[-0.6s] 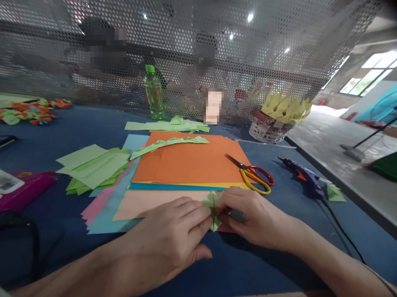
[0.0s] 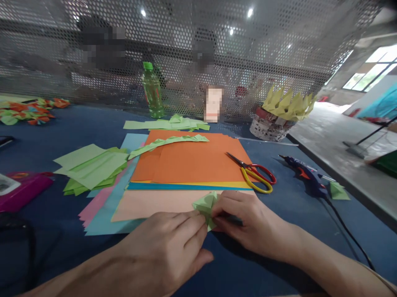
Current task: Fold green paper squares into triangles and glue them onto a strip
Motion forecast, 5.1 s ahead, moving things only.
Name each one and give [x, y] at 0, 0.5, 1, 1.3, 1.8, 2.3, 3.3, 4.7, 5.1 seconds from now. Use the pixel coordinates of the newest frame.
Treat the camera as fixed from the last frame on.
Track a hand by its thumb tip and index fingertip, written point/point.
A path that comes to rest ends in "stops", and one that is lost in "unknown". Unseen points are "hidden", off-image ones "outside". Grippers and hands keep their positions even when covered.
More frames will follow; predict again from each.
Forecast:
left hand: [216, 249]/[208, 235] [212, 243]/[209, 231] [213, 245]/[206, 232] [214, 250]/[206, 233] [215, 250]/[208, 231] [216, 251]/[206, 233] [212, 259]/[212, 228] [214, 259]/[208, 232] [218, 256]/[206, 234]
right hand: [218, 219]/[215, 224] [218, 217]/[217, 224] [226, 215]/[213, 222] [227, 216]/[216, 226] [225, 218]/[216, 227] [226, 218]/[216, 225] [230, 214]/[225, 220] [223, 211]/[225, 203] [237, 200]/[214, 201]

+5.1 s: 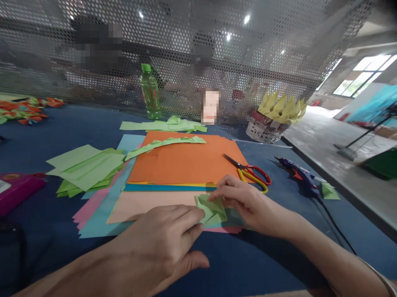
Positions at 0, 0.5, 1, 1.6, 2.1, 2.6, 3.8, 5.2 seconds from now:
left hand: [215, 254]/[203, 234] [213, 240]/[212, 221] [210, 253]/[212, 224] [213, 249]/[212, 225] [217, 286]/[216, 226] [218, 282]/[217, 225] [223, 284]/[213, 229] [215, 244]/[211, 228]
right hand: [233, 200]/[211, 202] [229, 212]/[222, 216] [228, 209]/[219, 216] [228, 213]/[220, 221] [228, 213]/[221, 222] [230, 212]/[222, 223] [226, 194]/[221, 194] [225, 219]/[217, 224]

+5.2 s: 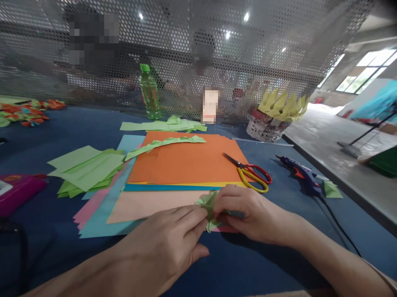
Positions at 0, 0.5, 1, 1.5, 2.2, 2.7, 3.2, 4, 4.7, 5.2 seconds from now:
small folded green paper: [210, 209] [210, 209] [210, 207] [210, 207] [211, 208] [212, 209] [215, 211] [205, 216] [206, 214] [205, 207]
left hand: [214, 245]/[210, 228] [214, 255]/[211, 234] [210, 263]/[218, 230] [206, 270]/[217, 230] [211, 274]/[214, 233] [215, 265]/[212, 237] [202, 231]/[213, 227] [201, 212]/[208, 202] [194, 218]/[198, 224] [194, 212]/[192, 226]
right hand: [224, 219]/[217, 224] [228, 220]/[223, 229] [223, 223]/[227, 232] [231, 222]/[227, 234] [218, 215]/[221, 200] [222, 212]/[218, 195] [224, 189]/[227, 200] [217, 214]/[220, 211] [215, 215]/[217, 225] [214, 215]/[217, 218]

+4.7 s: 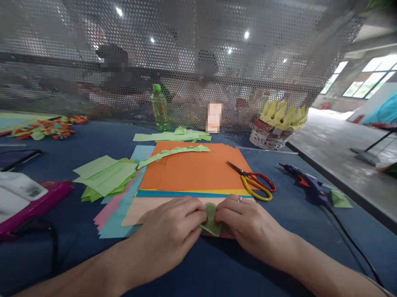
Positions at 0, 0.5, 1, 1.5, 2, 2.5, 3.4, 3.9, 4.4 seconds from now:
small folded green paper: [211, 219] [210, 212] [208, 211] [208, 211] [209, 211] [209, 212] [208, 213] [208, 216] [210, 217]
left hand: [200, 223]/[204, 229] [200, 217]/[198, 230] [198, 212]/[191, 223] [197, 212]/[192, 222] [194, 230]/[205, 230] [194, 234]/[206, 234] [188, 236]/[200, 241] [203, 219]/[200, 213] [203, 220]/[204, 213]
right hand: [219, 220]/[221, 230] [218, 221]/[222, 224] [218, 208]/[225, 215] [220, 207]/[228, 215] [218, 209]/[229, 212] [217, 215]/[231, 212] [217, 207]/[213, 208] [218, 212]/[216, 212] [219, 219]/[215, 213]

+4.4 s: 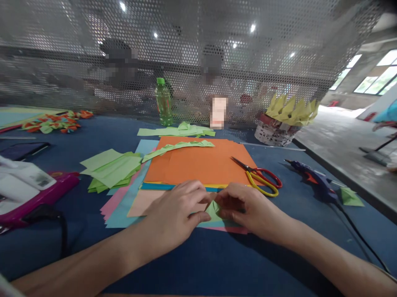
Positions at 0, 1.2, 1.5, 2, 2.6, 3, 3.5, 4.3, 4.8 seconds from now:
left hand: [207, 213]/[208, 206] [208, 206]/[212, 212] [208, 206]/[211, 211] [206, 205]/[207, 215] [201, 217]/[210, 222] [209, 222]/[212, 222] [220, 234]/[218, 218] [224, 244]/[217, 229] [221, 231]/[218, 230]
right hand: [224, 213]/[220, 207] [227, 212]/[222, 213] [226, 211]/[221, 211] [231, 211]/[220, 212] [233, 213]/[223, 220] [238, 219]/[222, 225] [236, 220]/[226, 228] [233, 215]/[223, 223] [233, 215]/[226, 224]

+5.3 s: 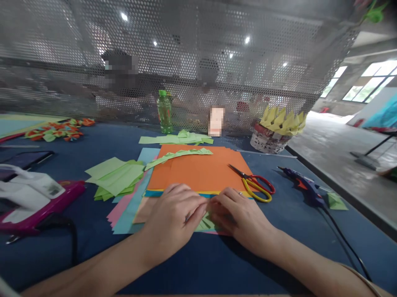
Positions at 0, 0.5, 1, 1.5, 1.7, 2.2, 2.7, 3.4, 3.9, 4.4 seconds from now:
small folded green paper: [207, 220] [204, 229] [209, 227] [209, 214] [209, 212] [215, 205] [220, 193] [221, 194] [222, 197] [223, 199]
green paper strip with triangles: [177, 154] [177, 154] [177, 154] [177, 154] [178, 155] [178, 157] [180, 162] [180, 181] stops
left hand: [207, 203]/[207, 212] [207, 211]/[203, 217] [200, 230]/[201, 230] [212, 200]/[209, 195] [204, 156]/[202, 154] [201, 151]/[200, 148] [205, 157]/[203, 154] [207, 181]/[202, 186] [206, 179]/[200, 183] [207, 172]/[201, 174]
right hand: [215, 215]/[212, 208] [216, 228]/[208, 221] [214, 228]/[208, 216] [215, 213]/[217, 216] [219, 213]/[213, 205] [226, 207]/[218, 197] [231, 197]/[223, 186] [232, 198]/[224, 186] [234, 198]/[225, 186] [235, 201]/[224, 188]

